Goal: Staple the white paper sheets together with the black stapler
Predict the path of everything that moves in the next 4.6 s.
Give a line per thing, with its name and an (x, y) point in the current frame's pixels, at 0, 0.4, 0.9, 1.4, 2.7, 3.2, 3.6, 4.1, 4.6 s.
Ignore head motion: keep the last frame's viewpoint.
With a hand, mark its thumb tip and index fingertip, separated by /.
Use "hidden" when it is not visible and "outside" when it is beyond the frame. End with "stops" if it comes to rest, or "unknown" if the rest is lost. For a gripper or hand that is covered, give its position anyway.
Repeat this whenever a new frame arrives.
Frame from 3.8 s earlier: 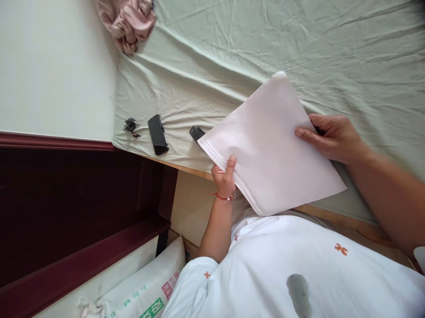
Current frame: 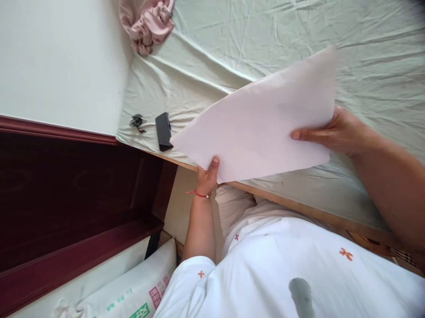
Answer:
stack of white paper sheets: (266, 126) (266, 149) (295, 175) (289, 175) (272, 161) (274, 159) (276, 157) (281, 161) (273, 146)
left hand: (217, 157)/(215, 153) (226, 160)/(226, 161) (243, 169)/(230, 178) (240, 167)/(229, 178) (216, 152)/(207, 150) (207, 159)/(211, 141) (212, 162)/(216, 143) (210, 158)/(207, 149) unknown
right hand: (288, 138)/(288, 127) (300, 118)/(316, 72) unknown

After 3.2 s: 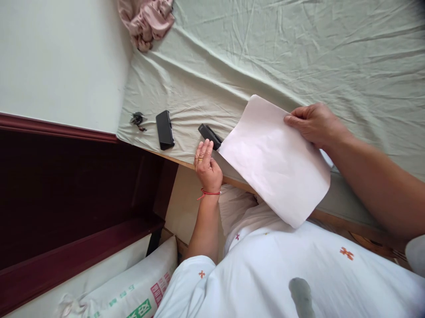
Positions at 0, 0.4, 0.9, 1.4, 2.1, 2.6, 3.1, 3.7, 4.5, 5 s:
stack of white paper sheets: (277, 159) (279, 158) (284, 162) (276, 146) (272, 143) (273, 143) (272, 143) (274, 143) (272, 144) (272, 146)
left hand: (209, 158)/(213, 140) (214, 162)/(217, 143) (211, 157)/(208, 149) unknown
right hand: (277, 120)/(283, 128) (279, 119)/(283, 127) (292, 121)/(301, 129) (298, 114)/(312, 129) (288, 128)/(295, 130) (291, 124)/(314, 132) (290, 123)/(315, 133) (290, 123)/(317, 133) (289, 125)/(313, 134) unknown

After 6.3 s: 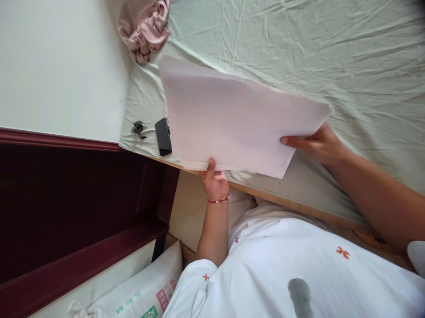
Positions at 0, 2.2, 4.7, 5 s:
stack of white paper sheets: (236, 119) (262, 130) (267, 152) (284, 169)
left hand: (212, 157)/(206, 154) (223, 171)/(211, 166) (227, 165)/(228, 167) (239, 172)/(237, 178)
right hand: (278, 144)/(279, 128) (283, 147)/(281, 122) (297, 118)/(309, 82) (277, 135)/(272, 126)

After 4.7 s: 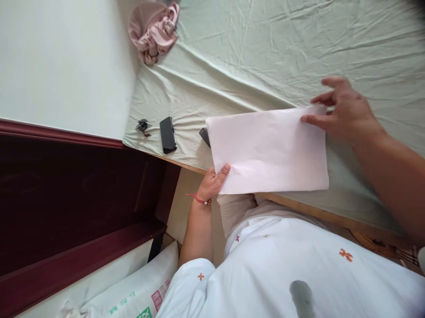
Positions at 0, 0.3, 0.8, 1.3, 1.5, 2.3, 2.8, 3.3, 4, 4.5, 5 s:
stack of white paper sheets: (269, 152) (285, 168) (288, 176) (284, 174) (284, 169) (272, 166) (272, 163) (273, 162) (274, 162) (275, 155) (270, 143)
left hand: (230, 163)/(231, 165) (242, 169)/(239, 176) (241, 173)/(238, 179) (235, 163)/(231, 171) (232, 162)/(225, 159) (217, 153)/(207, 154) (216, 153)/(207, 153) (210, 160)/(212, 147) (215, 163)/(220, 148) (216, 159)/(212, 150) (236, 150)/(233, 168)
right hand: (299, 119)/(311, 86) (280, 135)/(275, 126) (281, 141)/(283, 145) (275, 137)/(286, 145) (278, 132)/(287, 141) (269, 127)/(276, 133) (272, 126)/(278, 131) (280, 126)/(280, 132) (274, 125)/(282, 132) (284, 121)/(295, 132) (289, 117)/(301, 130)

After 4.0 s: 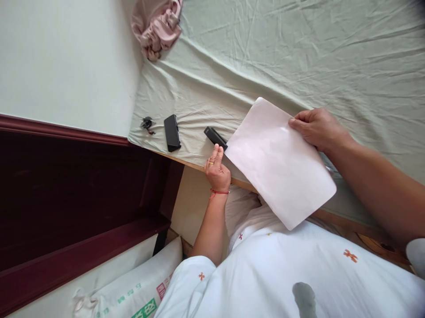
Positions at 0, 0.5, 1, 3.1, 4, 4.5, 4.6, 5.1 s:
stack of white paper sheets: (280, 162) (281, 155) (276, 143) stops
left hand: (219, 162)/(224, 147) (220, 158)/(216, 149) (241, 150)/(238, 167) (232, 153)/(231, 165) (229, 152)/(230, 164) (233, 152)/(233, 157) stops
right hand: (280, 124)/(288, 131) (292, 120)/(303, 131) (297, 116)/(309, 129) unknown

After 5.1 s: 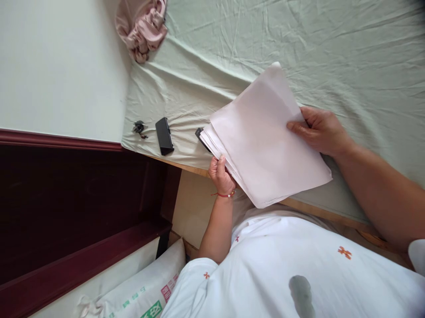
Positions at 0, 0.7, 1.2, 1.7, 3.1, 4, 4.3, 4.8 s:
stack of white paper sheets: (269, 140) (269, 139) (269, 140) (269, 140) (266, 144) (266, 148) (266, 149) (238, 137)
left hand: (223, 153)/(225, 160) (219, 155)/(223, 164) (224, 155)/(227, 155) (224, 154)/(227, 154) (223, 153)/(224, 152) (224, 154)/(225, 151) (235, 153)/(232, 152) (208, 154)/(207, 153)
right hand: (280, 130)/(293, 122) (281, 128)/(297, 129) (281, 128)/(295, 130) (281, 129)/(290, 122) (281, 129)/(293, 129) (283, 123)/(301, 130) (282, 124)/(297, 132) (291, 139)/(280, 143)

